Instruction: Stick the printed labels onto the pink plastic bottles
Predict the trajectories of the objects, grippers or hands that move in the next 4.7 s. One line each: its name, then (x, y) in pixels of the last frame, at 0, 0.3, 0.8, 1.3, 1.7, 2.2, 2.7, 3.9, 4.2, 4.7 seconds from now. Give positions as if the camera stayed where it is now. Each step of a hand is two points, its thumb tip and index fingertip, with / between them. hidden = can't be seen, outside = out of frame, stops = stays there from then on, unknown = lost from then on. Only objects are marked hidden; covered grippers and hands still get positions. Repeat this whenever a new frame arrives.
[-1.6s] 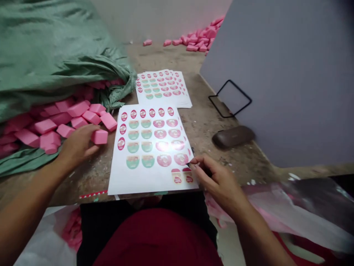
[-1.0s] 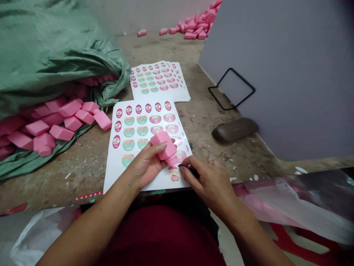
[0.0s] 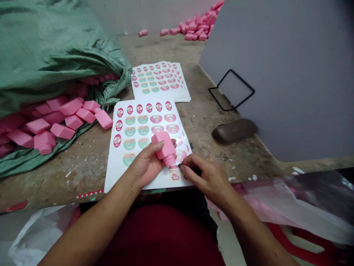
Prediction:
pink plastic bottle: (164, 148) (163, 147) (163, 147) (163, 167) (159, 167) (159, 167) (161, 168) hidden hidden hidden
pink plastic bottle: (63, 132) (63, 132) (63, 132) (63, 132) (63, 132) (63, 132) (63, 132) (63, 132) (65, 133) (151, 143)
black tweezers: (191, 168) (189, 176) (222, 179) (191, 159) (182, 159) (179, 158) (177, 158) (198, 156) (220, 176) (204, 178)
rectangular printed label: hidden (187, 174) (204, 190) (170, 168) (163, 168) (161, 166) (165, 167) hidden hidden hidden
left hand: (164, 142)/(168, 138) (163, 142)/(166, 137) (164, 142)/(166, 136) (160, 155)/(159, 141) (151, 149)/(155, 144) (151, 151)/(154, 145) (165, 164)/(157, 147) (45, 149)/(56, 136) (68, 134)/(63, 131) (156, 142)/(152, 133)
right hand: (184, 166)/(183, 169) (182, 174)/(177, 164) (209, 182)/(207, 177) (174, 160)/(181, 148) (166, 160)/(173, 149) (166, 160)/(170, 150) (167, 156)/(167, 148) (184, 160)/(186, 155) (205, 175)/(206, 172) (196, 178)/(196, 179)

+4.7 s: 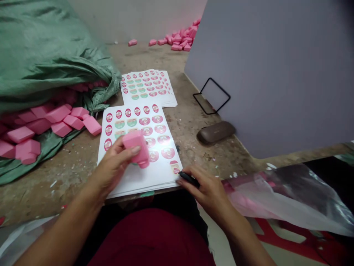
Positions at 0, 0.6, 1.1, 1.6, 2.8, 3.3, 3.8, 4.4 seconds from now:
pink plastic bottle: (136, 147) (159, 148) (162, 145) (169, 183) (169, 186) (168, 187) (163, 200) (162, 195)
black tweezers: (189, 179) (186, 173) (186, 166) (189, 165) (187, 166) (187, 172) (198, 174) (220, 160)
rectangular printed label: (175, 168) (175, 168) (175, 168) (175, 168) (175, 168) (175, 168) (175, 168) (200, 165)
left hand: (140, 146)/(138, 137) (161, 141)/(162, 138) (164, 140)/(166, 138) (168, 190)/(177, 174) (163, 194)/(175, 172) (161, 197)/(177, 177) (152, 209)/(173, 195) (155, 207)/(171, 191)
right hand: (181, 179)/(182, 180) (182, 171)/(176, 165) (180, 163)/(178, 165) (183, 162)/(181, 165) (181, 162)/(179, 165) (181, 170)/(175, 160) (185, 177)/(179, 165) (200, 159)/(201, 163)

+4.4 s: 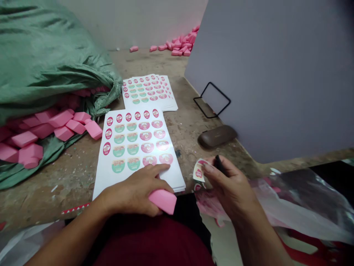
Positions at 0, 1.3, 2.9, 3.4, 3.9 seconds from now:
pink plastic bottle: (163, 201) (143, 179) outside hidden hidden
pink plastic bottle: (30, 155) (30, 155) (30, 155) (29, 159) (32, 164)
black tweezers: (220, 166) (161, 169) hidden hidden (171, 183)
rectangular printed label: (200, 171) (147, 179) outside hidden hidden
left hand: (155, 214)/(172, 197) (131, 158)/(144, 156) outside/(45, 244) (28, 156)/(13, 161) (46, 164)/(17, 156)
right hand: (199, 164)/(202, 168) (149, 170)/(153, 159) unknown

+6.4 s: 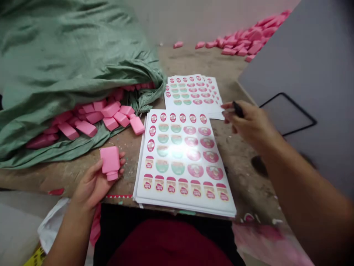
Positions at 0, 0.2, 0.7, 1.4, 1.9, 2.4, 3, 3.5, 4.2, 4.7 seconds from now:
pink plastic bottle: (110, 163) (134, 164) (173, 167) (174, 167) (172, 167) (183, 177) (184, 185) (185, 187) (178, 190) (118, 217)
black tweezers: (237, 109) (201, 176) (201, 185) (200, 185) (198, 184) (215, 184) (212, 181) (212, 183) (204, 181) (198, 184)
rectangular printed label: (184, 187) (184, 187) hidden hidden hidden (193, 190) (187, 187) (187, 187) (178, 189) (121, 218)
left hand: (109, 156)/(115, 148) (139, 163)/(138, 151) (177, 161)/(171, 153) (177, 163)/(171, 153) (176, 162)/(171, 151) (181, 161)/(177, 152) (173, 161)/(182, 159) (189, 177)/(181, 160) (178, 169)/(176, 163) (118, 235)/(128, 191)
right hand: (222, 112)/(220, 111) (190, 175)/(189, 170) (194, 185)/(192, 182) (193, 183)/(194, 184) (188, 180)/(193, 183) (200, 179)/(202, 181) (194, 175)/(200, 182) (194, 175)/(199, 182) (190, 177)/(195, 169) unknown

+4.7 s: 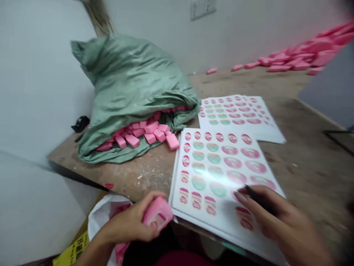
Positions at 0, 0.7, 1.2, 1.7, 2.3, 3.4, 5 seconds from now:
pink plastic bottle: (132, 140) (131, 140) (187, 178) (193, 182) (192, 182) (203, 192) hidden
black tweezers: (243, 207) (235, 211) (231, 210) (230, 207) (228, 206) (248, 204) (226, 196)
rectangular printed label: (210, 206) (210, 206) (210, 206) (210, 206) (210, 206) (214, 200) hidden
left hand: (155, 234)/(163, 197) (137, 141)/(136, 138) (194, 172)/(192, 167) (197, 173)/(196, 171) (195, 172)/(195, 170) (197, 168)/(205, 174) (120, 143)/(124, 142)

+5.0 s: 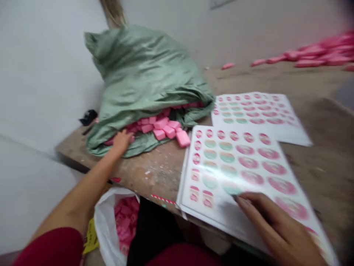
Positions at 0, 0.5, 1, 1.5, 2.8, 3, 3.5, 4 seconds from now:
pink plastic bottle: (129, 137) (185, 160) (201, 173) (201, 173) (201, 174) (203, 174) (202, 173) (217, 186)
black tweezers: (245, 200) (239, 209) (235, 205) (235, 204) (250, 204) (255, 202) (231, 202) (261, 201)
rectangular printed label: (207, 199) (207, 199) (207, 199) (207, 199) (207, 199) (207, 199) (207, 199) (226, 196)
left hand: (131, 139)/(135, 138) (185, 158)/(186, 154) (205, 168)/(204, 165) (207, 168)/(206, 165) (202, 165)/(206, 166) (205, 165)/(205, 163) (197, 159)/(203, 162) (208, 164)/(217, 167)
right hand: (232, 205)/(231, 204) (229, 205)/(227, 204) (227, 198)/(226, 202) (225, 197)/(225, 200) (224, 192)/(238, 205) (231, 191)/(244, 204) (219, 194)/(230, 204) (234, 188)/(252, 206)

